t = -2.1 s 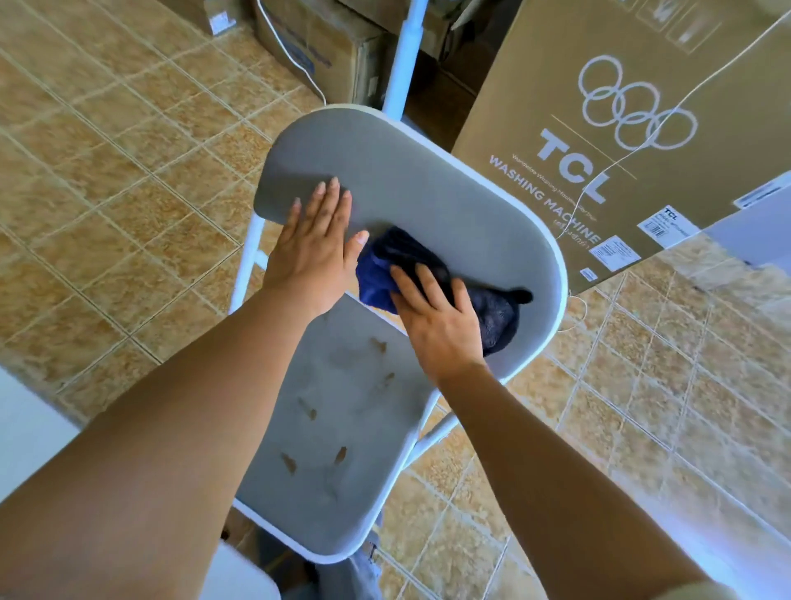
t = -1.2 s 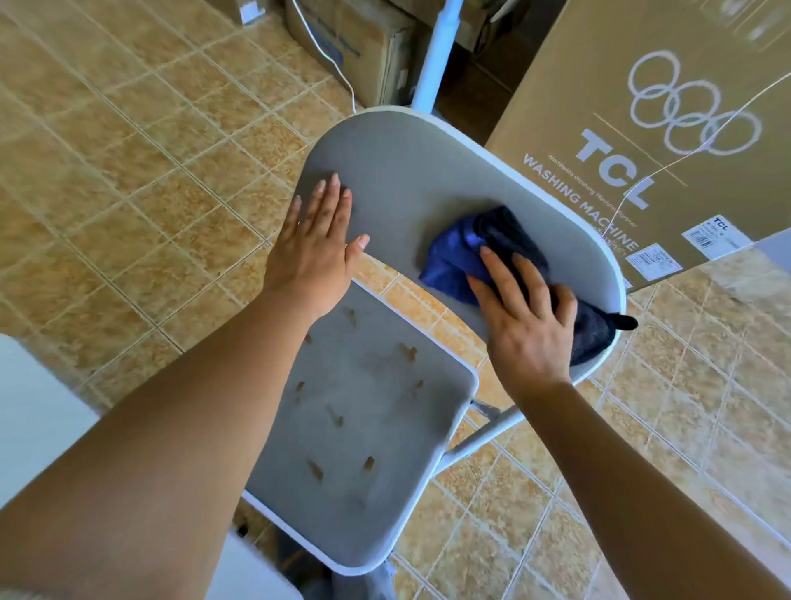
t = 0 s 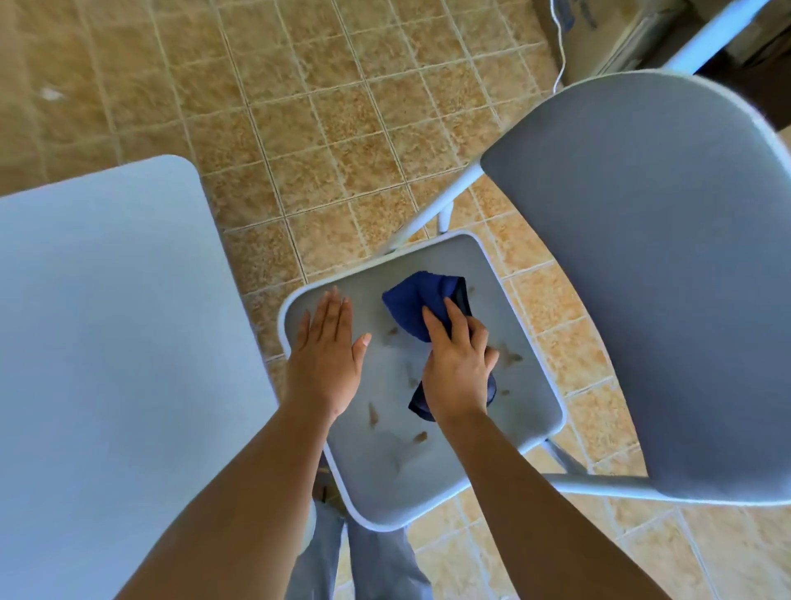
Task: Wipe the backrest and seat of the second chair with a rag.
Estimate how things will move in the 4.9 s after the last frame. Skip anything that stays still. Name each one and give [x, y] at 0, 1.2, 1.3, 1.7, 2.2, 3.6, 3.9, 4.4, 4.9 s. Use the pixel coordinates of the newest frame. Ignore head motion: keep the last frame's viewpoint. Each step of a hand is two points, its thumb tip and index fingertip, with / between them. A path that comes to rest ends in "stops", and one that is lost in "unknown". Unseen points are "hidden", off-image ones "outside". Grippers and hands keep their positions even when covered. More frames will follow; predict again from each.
blue and black rag: [439, 334] [482, 342] [491, 303] [425, 349] [378, 353] [422, 436] [523, 404] [480, 410] [460, 344]
left hand: [361, 331]/[340, 293] [358, 314]/[347, 280] [359, 314]/[348, 281] [342, 314]/[330, 286] [327, 313]/[319, 291] [394, 355]/[390, 319] stops
right hand: [439, 362]/[428, 317] [479, 357]/[473, 318] [484, 322]/[486, 281] [428, 369]/[411, 337] [366, 379]/[355, 344] [416, 462]/[418, 424] [504, 411]/[528, 385] [475, 428]/[485, 389] [454, 365]/[450, 326]

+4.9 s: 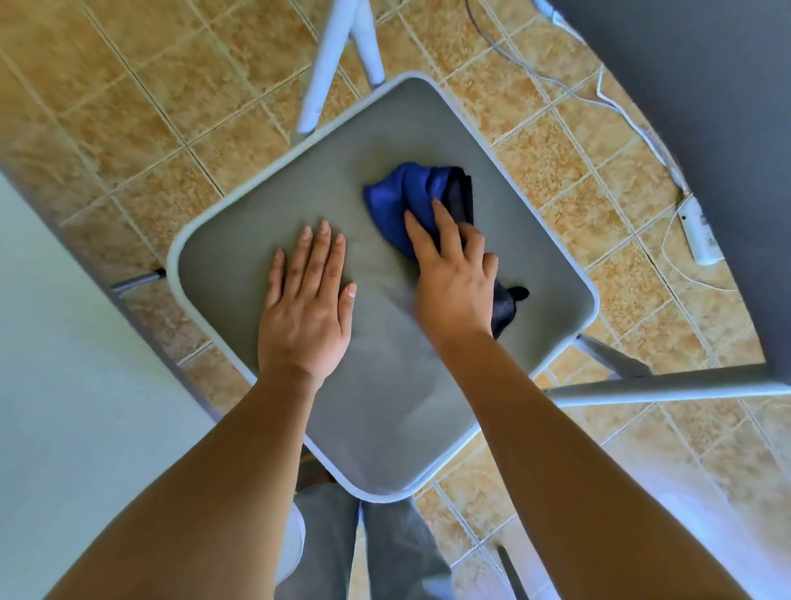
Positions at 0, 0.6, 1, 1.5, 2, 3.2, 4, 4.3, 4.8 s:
blue and black rag: [439, 238] [396, 170] [496, 231] [431, 368] [386, 442] [449, 220] [390, 231] [462, 212] [351, 265]
left hand: [345, 282]/[328, 234] [341, 278]/[324, 230] [337, 278]/[320, 232] [326, 335]/[303, 293] [317, 346]/[298, 305] [337, 344]/[287, 318] [335, 329]/[284, 307] [334, 329]/[281, 306] [317, 348]/[263, 334]
right hand: [438, 270]/[418, 216] [396, 204]/[369, 148] [493, 261]/[486, 204] [450, 394]/[421, 350] [397, 487]/[361, 445] [448, 257]/[423, 200] [406, 273]/[360, 220] [460, 242]/[431, 191] [384, 297]/[326, 266]

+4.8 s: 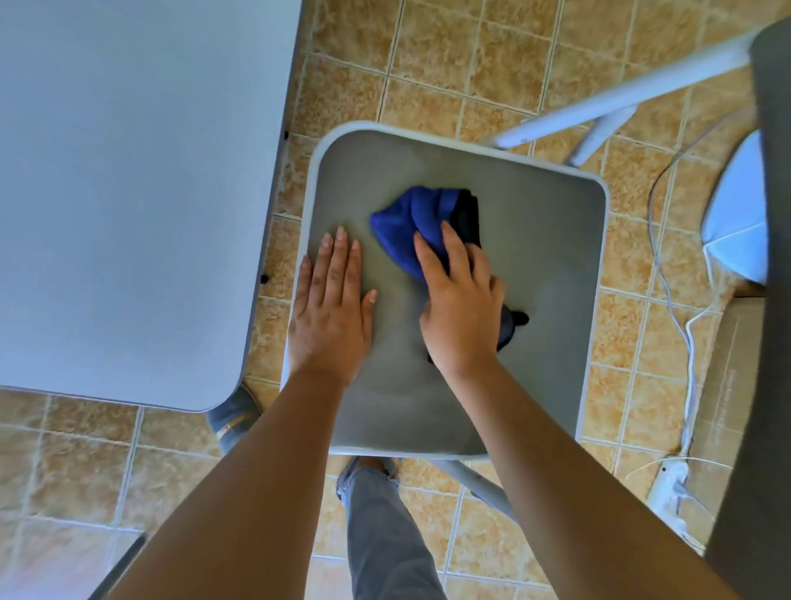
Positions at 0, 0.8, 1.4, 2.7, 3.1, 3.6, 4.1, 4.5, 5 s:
blue and black rag: [442, 260] [485, 249] [484, 375] [463, 306] [503, 273] [499, 319] [387, 313] [305, 431] [55, 249]
left hand: [364, 287]/[342, 240] [363, 285]/[342, 237] [361, 285]/[343, 238] [379, 293]/[361, 246] [359, 324]/[341, 275] [352, 332]/[337, 283] [326, 321]/[314, 269] [198, 320]/[195, 258] outside
right hand: [439, 302]/[427, 243] [482, 286]/[468, 229] [466, 424]/[475, 357] [451, 359]/[453, 293] [474, 303]/[485, 245] [481, 356]/[491, 298] [370, 364]/[357, 305] [300, 432]/[301, 377] [15, 250]/[47, 196]

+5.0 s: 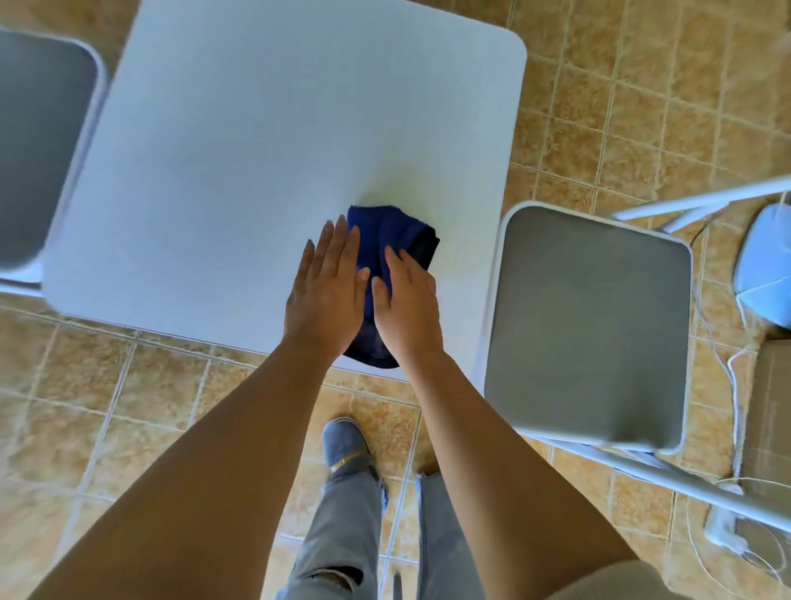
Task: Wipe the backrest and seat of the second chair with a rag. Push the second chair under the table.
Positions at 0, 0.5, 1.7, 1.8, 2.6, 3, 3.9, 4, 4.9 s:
grey folding chair with white frame: [590, 328] [590, 328] [590, 328] [590, 328] [590, 327] [586, 326] [539, 271] [533, 269] [553, 263]
left hand: [359, 267]/[346, 230] [369, 290]/[358, 245] outside outside outside outside outside outside [550, 498]/[421, 414]
right hand: [381, 278]/[390, 247] [417, 294]/[429, 257] outside outside outside outside outside outside [638, 359]/[614, 262]

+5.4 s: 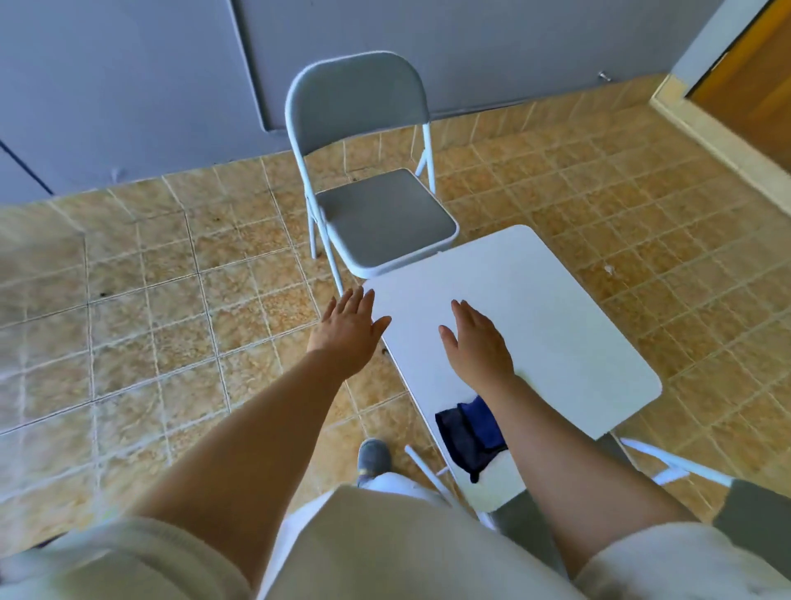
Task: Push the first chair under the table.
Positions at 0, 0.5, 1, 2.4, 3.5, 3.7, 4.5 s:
grey folding chair with white frame: [383, 216] [383, 216] [383, 216] [371, 170] [383, 153] [387, 150] [387, 110]
left hand: [385, 312]/[368, 283] [308, 183]/[299, 169] [282, 90]/[285, 80] [367, 53]/[384, 46] [403, 80]/[421, 73] [411, 87]/[429, 80] [418, 86]/[435, 79]
right hand: [444, 322]/[456, 296] [363, 198]/[377, 185] [319, 123]/[341, 119] [322, 55]/[344, 59] [355, 86]/[379, 91] [362, 93]/[386, 97] [379, 95]/[404, 99]

